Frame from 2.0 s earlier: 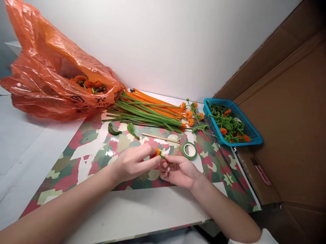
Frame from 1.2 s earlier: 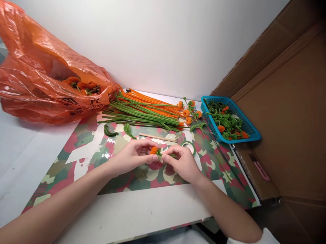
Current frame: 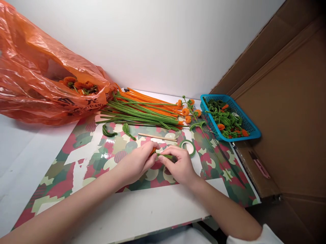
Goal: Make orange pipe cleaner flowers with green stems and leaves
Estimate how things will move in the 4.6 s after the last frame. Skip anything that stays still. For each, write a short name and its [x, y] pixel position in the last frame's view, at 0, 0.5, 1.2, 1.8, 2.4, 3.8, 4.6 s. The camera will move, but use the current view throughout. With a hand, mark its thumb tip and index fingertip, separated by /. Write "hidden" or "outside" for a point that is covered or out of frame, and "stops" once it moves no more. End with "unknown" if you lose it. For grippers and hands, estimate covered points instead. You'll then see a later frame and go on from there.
orange pipe cleaner flower with short green stem: [156, 153] [155, 151] [160, 159] [162, 149] [160, 145] [160, 148] [159, 145]
left hand: [155, 154]/[157, 154] [153, 147]/[155, 151] [156, 153]/[158, 156] [159, 153]/[157, 156] [159, 144]/[154, 146] [160, 150]/[161, 146] [160, 144]/[158, 140]
right hand: [159, 156]/[159, 161] [160, 157]/[159, 156] [159, 155]/[160, 161] [167, 150]/[164, 154] [166, 149]/[166, 153] [163, 150]/[162, 154] [160, 152]/[162, 157]

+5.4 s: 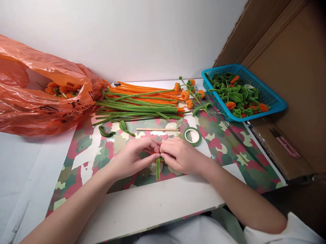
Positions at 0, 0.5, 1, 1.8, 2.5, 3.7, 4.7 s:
orange pipe cleaner flower with short green stem: [159, 159] [159, 158] [158, 149] [159, 145] [160, 152] [161, 150] [158, 148]
left hand: [159, 155]/[159, 157] [158, 152]/[154, 158] [155, 144]/[154, 150] [155, 146]/[155, 149] [159, 151]/[157, 156] [162, 150]/[167, 143] [162, 151]/[164, 141]
right hand: [163, 154]/[166, 162] [163, 152]/[168, 159] [163, 147]/[167, 152] [164, 145]/[169, 153] [165, 150]/[168, 157] [166, 150]/[171, 154] [166, 146]/[168, 152]

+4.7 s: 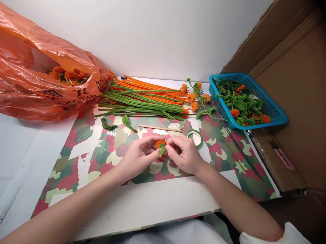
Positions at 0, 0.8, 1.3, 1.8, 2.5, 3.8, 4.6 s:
orange pipe cleaner flower with short green stem: [161, 146] [161, 149] [163, 149] [164, 149] [164, 148] [161, 146] [162, 154]
left hand: [165, 150]/[167, 140] [163, 150]/[162, 151] [162, 150]/[161, 153] [162, 149]/[161, 152] [162, 148]/[161, 151] [167, 153]/[168, 140] [168, 161]/[167, 156]
right hand: [169, 146]/[171, 152] [166, 147]/[168, 152] [166, 150]/[172, 158] [168, 150]/[175, 155] [166, 147]/[170, 155] [167, 147]/[164, 147] [164, 151]/[165, 154]

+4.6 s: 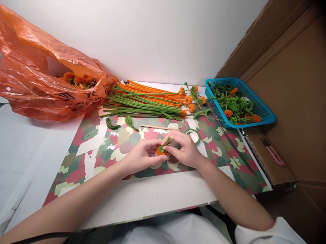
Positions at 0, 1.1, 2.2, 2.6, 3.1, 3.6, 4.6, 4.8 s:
orange pipe cleaner flower with short green stem: [162, 149] [162, 140] stops
roll of green floral tape: [193, 137] [193, 137] [193, 137] [191, 138] [204, 143] [204, 141] stops
left hand: [168, 155]/[167, 153] [164, 146]/[168, 135] [156, 141]/[159, 139] [152, 139]/[155, 133] [156, 144]/[158, 141] [148, 137]/[150, 136] [157, 145]/[160, 141] [160, 146]/[162, 141]
right hand: [164, 147]/[165, 149] [169, 140]/[169, 135] [195, 120]/[192, 121] [189, 135]/[188, 134] [204, 135]/[199, 132] [182, 136]/[183, 135] [167, 144]/[166, 145] [165, 141]/[163, 143]

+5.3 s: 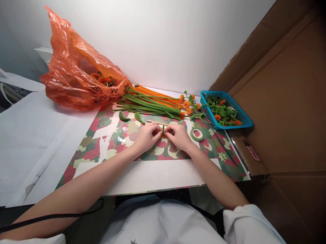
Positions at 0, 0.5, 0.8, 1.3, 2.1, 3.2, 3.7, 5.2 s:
orange pipe cleaner flower with short green stem: [164, 133] [164, 135] [164, 137] [165, 137] [165, 142] [167, 142] [167, 140] [162, 142]
left hand: [161, 131]/[161, 135] [160, 133]/[160, 135] [161, 135]/[161, 137] [162, 136]/[161, 140] [160, 140]/[161, 141] [164, 139]/[164, 140] [165, 137]/[164, 139] [161, 138]/[156, 133]
right hand: [166, 133]/[165, 134] [166, 134]/[166, 136] [167, 133]/[167, 136] [168, 128]/[167, 140] [163, 139]/[165, 140] [166, 138]/[168, 140] [166, 136]/[168, 138] [165, 132]/[164, 136]

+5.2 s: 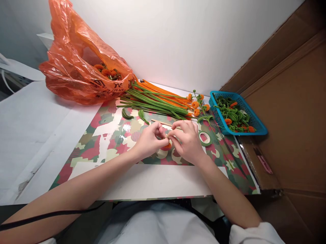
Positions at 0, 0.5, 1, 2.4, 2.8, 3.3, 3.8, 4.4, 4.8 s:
orange pipe cleaner flower with short green stem: [167, 145] [166, 139] [170, 138] [168, 145] [167, 150] [167, 144] [168, 145] [168, 144] [170, 151]
left hand: [166, 140]/[161, 135] [165, 138]/[162, 140] [165, 137]/[165, 143] [165, 146]/[158, 140] [169, 146]/[158, 138] [171, 145]/[171, 142] [174, 147]/[172, 153] [174, 145]/[173, 144] [177, 149]/[172, 155]
right hand: [171, 135]/[168, 138] [179, 139]/[177, 141] [167, 137]/[169, 143] [170, 145]/[173, 147] [169, 147]/[168, 146] [172, 144]/[174, 145] [172, 147]/[175, 148] [172, 142]/[174, 145] [174, 145]/[176, 147]

